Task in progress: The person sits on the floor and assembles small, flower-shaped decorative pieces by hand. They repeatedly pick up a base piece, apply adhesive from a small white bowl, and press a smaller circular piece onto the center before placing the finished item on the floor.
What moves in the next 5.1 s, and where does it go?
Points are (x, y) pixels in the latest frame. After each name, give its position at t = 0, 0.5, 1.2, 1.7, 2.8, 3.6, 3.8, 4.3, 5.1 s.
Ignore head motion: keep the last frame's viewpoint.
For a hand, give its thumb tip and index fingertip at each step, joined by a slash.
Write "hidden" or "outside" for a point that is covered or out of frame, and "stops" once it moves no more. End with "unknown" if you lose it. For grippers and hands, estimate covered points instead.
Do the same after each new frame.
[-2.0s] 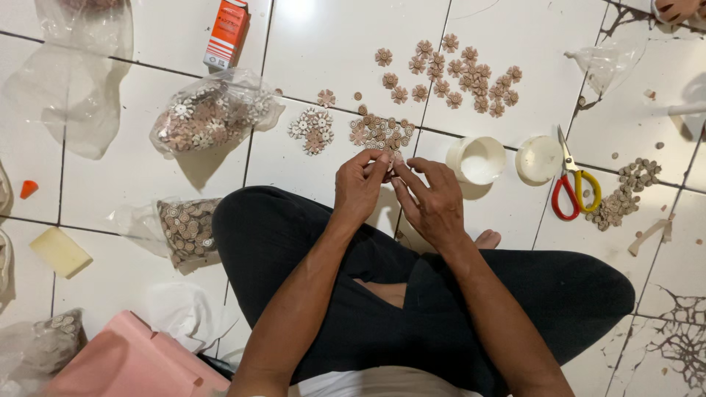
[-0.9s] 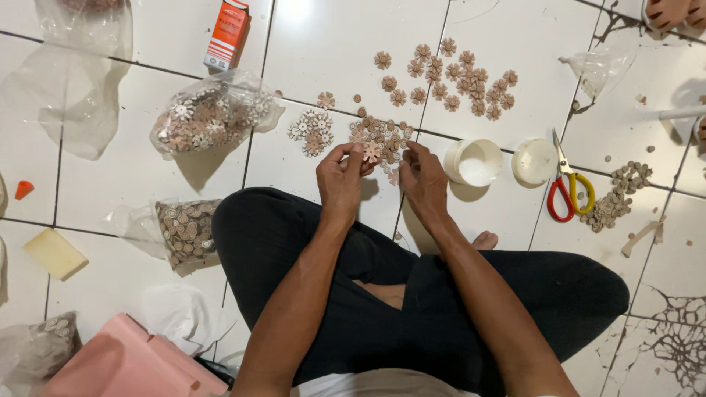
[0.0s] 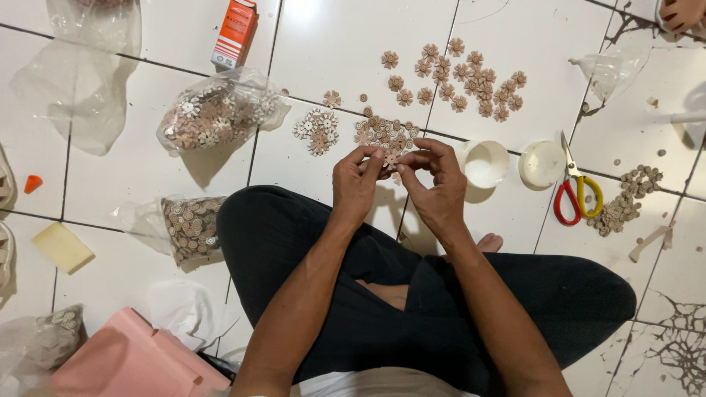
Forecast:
pink flower-shaped piece: (390, 160) (394, 159) (396, 161) (394, 159) (396, 161) (416, 151) (432, 121) (436, 113) (436, 113)
left hand: (382, 153)/(389, 154) (386, 155)/(392, 154) (385, 153)/(393, 154) (387, 154)/(395, 154) (385, 153)/(401, 158) (398, 160)/(392, 148) (393, 160)/(387, 145) (369, 143)/(372, 148) (394, 169)/(394, 170)
right hand: (401, 167)/(417, 143) (400, 168)/(413, 144) (412, 160)/(431, 132) (400, 166)/(413, 141) (404, 162)/(422, 135) (420, 143)/(434, 119) (438, 112)/(449, 86) (417, 133)/(418, 105) (421, 174)/(429, 148)

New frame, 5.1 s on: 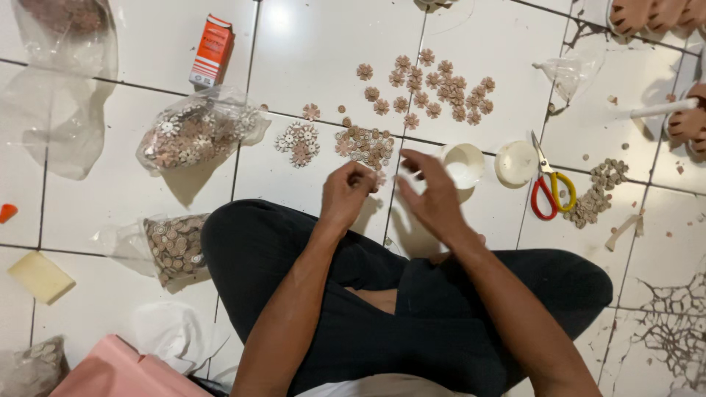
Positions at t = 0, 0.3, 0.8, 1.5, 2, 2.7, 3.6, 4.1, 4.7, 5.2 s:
pink flower-shaped piece: (377, 179) (377, 171) (376, 168) (381, 168) (382, 169) (382, 170) (357, 158) (369, 162) (373, 160) (376, 164)
left hand: (375, 176)/(375, 177) (369, 167)/(372, 166) (365, 163)/(373, 166) (375, 166)/(381, 167) (378, 167)/(383, 168) (376, 168)/(381, 168) (347, 154)/(356, 158) (359, 157)/(366, 159) (366, 162)/(372, 162) (367, 158)/(374, 159)
right hand: (400, 178)/(406, 153) (440, 171)/(462, 156) (444, 178)/(454, 186) (385, 187)/(386, 170) (386, 186)/(387, 172) (388, 189)/(389, 174) (379, 156)/(380, 140) (388, 164)/(403, 142) (374, 172)/(389, 146) (388, 165)/(403, 140)

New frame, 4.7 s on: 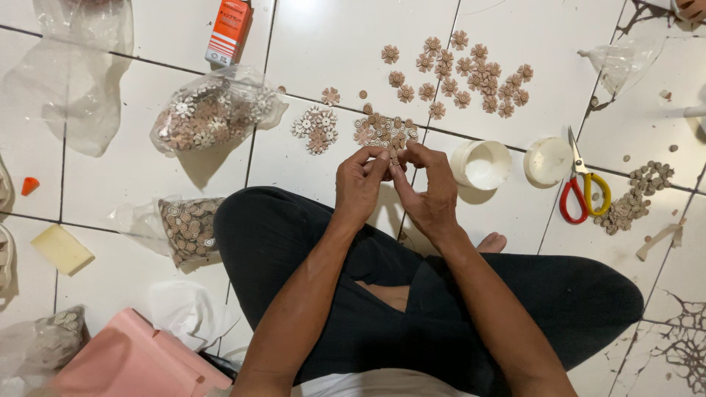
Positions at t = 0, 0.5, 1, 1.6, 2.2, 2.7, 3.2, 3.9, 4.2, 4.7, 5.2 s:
pink flower-shaped piece: (394, 157) (397, 160) (398, 160) (405, 166) (401, 162) (404, 165) (396, 163) (401, 161) (424, 116) (416, 109) (416, 109)
left hand: (386, 156)/(393, 155) (387, 152)/(395, 153) (385, 152)/(398, 153) (403, 164)/(403, 161) (390, 152)/(401, 162) (398, 161)/(400, 158) (383, 150)/(403, 159) (400, 161)/(398, 156) (391, 160)/(382, 143) (373, 149)/(375, 147) (353, 147)/(355, 139)
right hand: (394, 168)/(412, 142) (410, 161)/(428, 136) (409, 157)/(425, 131) (413, 160)/(427, 135) (418, 156)/(427, 133) (414, 160)/(422, 136) (406, 162)/(420, 137) (408, 164)/(421, 138) (429, 111)/(444, 90) (425, 133)/(431, 109) (408, 139)/(409, 116)

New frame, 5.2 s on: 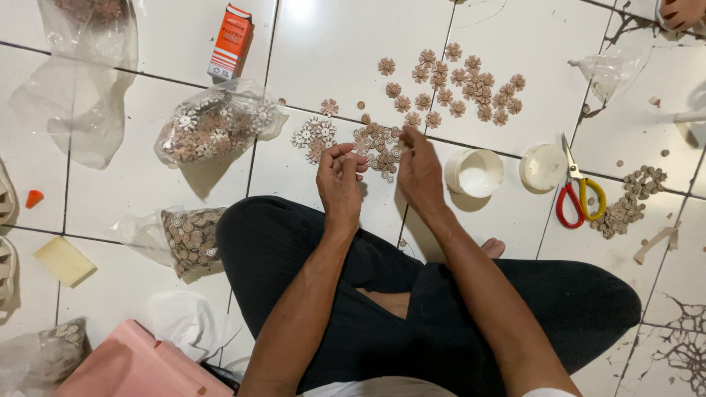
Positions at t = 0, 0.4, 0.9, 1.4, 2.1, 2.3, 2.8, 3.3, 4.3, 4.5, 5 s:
pink flower-shaped piece: (329, 107) (329, 107) (329, 107) (333, 107) (394, 175) (390, 171) (400, 179) (400, 176) (398, 179) (400, 179) (387, 172)
left hand: (352, 156)/(354, 148) (355, 154)/(354, 147) (312, 143)/(310, 135) (331, 106)/(330, 104) (396, 181)/(396, 175) (388, 177)/(390, 172) (396, 177)/(401, 176) (396, 175)/(403, 177) (393, 175)/(399, 178) (394, 178)/(398, 178) (380, 170)/(386, 171)
right hand: (406, 148)/(406, 126) (420, 124)/(422, 102) (401, 160)/(405, 135) (462, 192)/(495, 161) (457, 180)/(474, 172) (460, 189)/(472, 194) (408, 197)/(414, 179) (408, 194)/(409, 179) (417, 195)/(423, 178) (407, 197)/(411, 184) (418, 188)/(433, 171)

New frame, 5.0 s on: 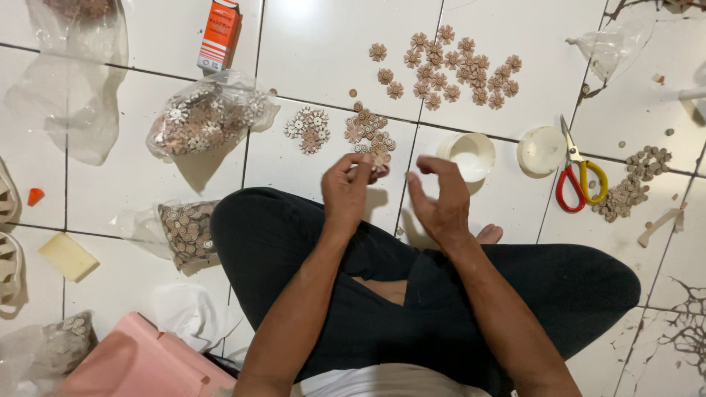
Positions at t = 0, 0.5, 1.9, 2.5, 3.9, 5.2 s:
pink flower-shaped piece: (379, 160) (358, 154) (377, 158) (381, 163) (413, 52) hidden
left hand: (369, 157)/(376, 158) (347, 152)/(355, 155) (371, 156)/(379, 157) (370, 157)/(382, 157) (382, 162)/(382, 158) (314, 143)/(318, 145)
right hand: (408, 174)/(422, 155) (384, 146)/(386, 122) (384, 167)/(391, 143) (390, 159)/(407, 130) (414, 49)/(418, 20) (345, 138)/(347, 107)

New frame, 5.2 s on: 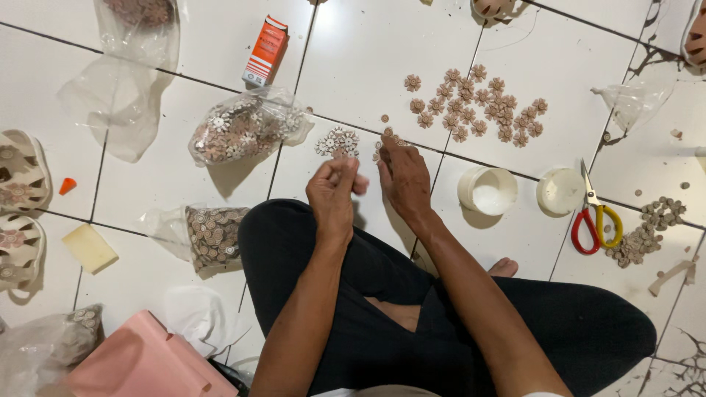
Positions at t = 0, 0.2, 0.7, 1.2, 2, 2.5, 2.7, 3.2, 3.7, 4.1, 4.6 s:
pink flower-shaped piece: hidden hidden (397, 184) (405, 179) (415, 181) (416, 182) (416, 184) (418, 187) (385, 167) stops
left hand: (352, 165)/(355, 167) (360, 172)/(353, 159) (396, 183)/(399, 178) (401, 182)/(406, 175) (408, 187)/(416, 179) (410, 190)/(415, 181) (411, 191)/(415, 182) (411, 192)/(417, 184) (382, 172)/(388, 166) stops
right hand: (379, 162)/(385, 134) (386, 164)/(390, 135) (468, 189)/(476, 172) (473, 203)/(481, 199) (424, 201)/(422, 182) (424, 202)/(422, 181) (424, 204)/(423, 187) (423, 202)/(426, 186) (431, 195)/(442, 172) (412, 176)/(415, 155) (415, 178)/(417, 162)

